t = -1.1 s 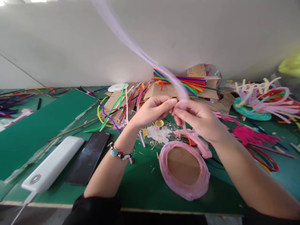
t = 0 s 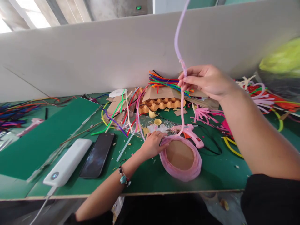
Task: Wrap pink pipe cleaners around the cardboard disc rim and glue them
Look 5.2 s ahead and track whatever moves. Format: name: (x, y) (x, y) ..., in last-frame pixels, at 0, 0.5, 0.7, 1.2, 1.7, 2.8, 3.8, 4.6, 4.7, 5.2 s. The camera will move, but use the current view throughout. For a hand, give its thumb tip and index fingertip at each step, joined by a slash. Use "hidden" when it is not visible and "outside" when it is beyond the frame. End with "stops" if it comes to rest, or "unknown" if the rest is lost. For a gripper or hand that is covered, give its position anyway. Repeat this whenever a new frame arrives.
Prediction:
cardboard disc with pink rim: (180, 157) (174, 158) (166, 154) (165, 153) (165, 153) (161, 152) (163, 158) (166, 168) (165, 169) (170, 153)
long pink and lilac pipe cleaner: (181, 61) (162, 42) (130, 78) (96, 101) (118, 115) (126, 109) (131, 115) (130, 113) (131, 115) (128, 111)
left hand: (166, 145)/(167, 137) (159, 147)/(159, 152) (157, 142)/(156, 125) (139, 119)/(141, 126) (147, 118)/(151, 121) (155, 132)/(153, 136) (157, 134)/(157, 140) (156, 133)/(153, 137) (157, 134)/(154, 138) (161, 137)/(159, 141)
right hand: (182, 80)/(179, 80) (162, 73)/(160, 73) (139, 91)/(137, 92) (155, 105)/(148, 105) (169, 142)/(165, 136) (152, 117)/(151, 121) (158, 131)/(160, 135) (156, 133)/(156, 135) (157, 133)/(158, 134) (160, 130)/(152, 130)

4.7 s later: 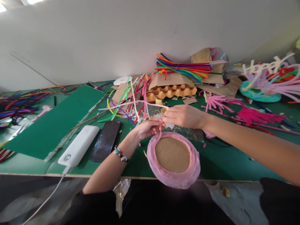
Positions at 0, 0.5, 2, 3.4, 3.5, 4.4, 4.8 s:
cardboard disc with pink rim: (173, 157) (179, 142) (179, 147) stops
long pink and lilac pipe cleaner: (138, 101) (135, 97) (128, 109) (128, 107) stops
pink hot glue gun: (210, 134) (210, 134) (204, 110) (187, 123) (186, 123) (191, 120) (191, 120)
left hand: (165, 123)/(163, 126) (170, 125)/(167, 129) (161, 125)/(160, 132) (163, 132)/(163, 135) stops
right hand: (166, 121)/(166, 123) (170, 117)/(161, 117) (205, 112)/(212, 115) (191, 132)/(192, 124) (191, 131)/(193, 123) (196, 128)/(198, 120) (197, 126)/(201, 120)

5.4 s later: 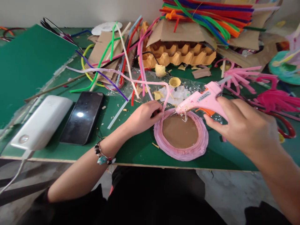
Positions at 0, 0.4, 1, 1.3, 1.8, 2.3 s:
pink hot glue gun: (205, 99) (209, 98) (214, 98) (217, 98) (222, 98) (226, 98)
right hand: (202, 114)/(218, 101) (213, 110)/(224, 100) (218, 110)/(229, 100) (221, 110)/(234, 99) (232, 108)/(239, 99) (242, 108)/(246, 99)

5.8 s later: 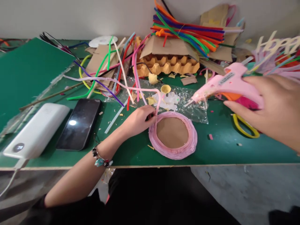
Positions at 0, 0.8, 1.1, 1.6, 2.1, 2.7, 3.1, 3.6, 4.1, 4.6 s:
cardboard disc with pink rim: (172, 134) (171, 139) stops
long pink and lilac pipe cleaner: (110, 79) (113, 83) (115, 82) (127, 82) (143, 77) (146, 73) (147, 72) (148, 75) (151, 79) (159, 80)
pink hot glue gun: (227, 83) (204, 100) stops
left hand: (154, 117)/(154, 120) (153, 125)/(152, 129) (154, 126)/(151, 128) (153, 129)/(152, 128) (149, 136)/(154, 133) (149, 136)/(155, 132) (149, 133)/(155, 133) (156, 127)/(156, 127) (156, 126)/(159, 123) (156, 125)/(160, 124)
right hand: (224, 100)/(240, 81) (184, 108)/(168, 107) (160, 114)/(160, 113) (167, 115)/(170, 116) (166, 115)/(168, 116) (166, 113)/(168, 115) (165, 112)/(166, 115) (164, 114)/(166, 116) (170, 116)/(169, 119) (174, 119)/(170, 122)

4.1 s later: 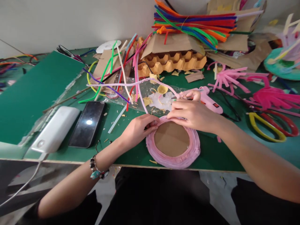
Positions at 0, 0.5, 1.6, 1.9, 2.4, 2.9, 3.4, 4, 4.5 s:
long pink and lilac pipe cleaner: (149, 79) (158, 79) (160, 80) (162, 79) (163, 79) (164, 79) (218, 74) (231, 90) (231, 101)
left hand: (156, 127)/(160, 123) (156, 125)/(161, 125) (157, 126)/(158, 125) (156, 125)/(159, 124) (155, 128)/(156, 126) (154, 127)/(156, 126) (154, 127)/(155, 125) (157, 129)/(155, 133) (169, 124)/(174, 123)
right hand: (169, 116)/(170, 120) (174, 119)/(171, 123) (174, 119)/(171, 123) (175, 118)/(171, 122) (175, 118)/(171, 122) (175, 119)/(173, 121) (192, 120)/(188, 123) (189, 125)/(181, 124) (185, 123)/(180, 122)

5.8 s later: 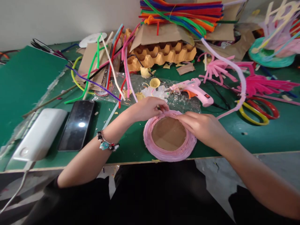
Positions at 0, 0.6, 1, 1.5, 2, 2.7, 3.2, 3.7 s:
cardboard disc with pink rim: (170, 135) (172, 136) (173, 136) (173, 136) (172, 136) (175, 137) (179, 140) (179, 140)
long pink and lilac pipe cleaner: (243, 88) (261, 91) (262, 90) (261, 89) (257, 90) (262, 98) (268, 95) (267, 96)
left hand: (158, 112)/(168, 113) (156, 114)/(167, 115) (159, 123)/(166, 116) (158, 124)/(166, 116) (157, 121)/(169, 115) (155, 121)/(166, 118) (165, 122)/(168, 118) (172, 118)/(174, 118)
right hand: (183, 121)/(173, 118) (188, 123)/(178, 121) (187, 122)/(178, 121) (184, 122)/(176, 121) (185, 123)/(176, 122) (187, 127)/(176, 121) (186, 125)/(174, 120) (185, 123)/(174, 120)

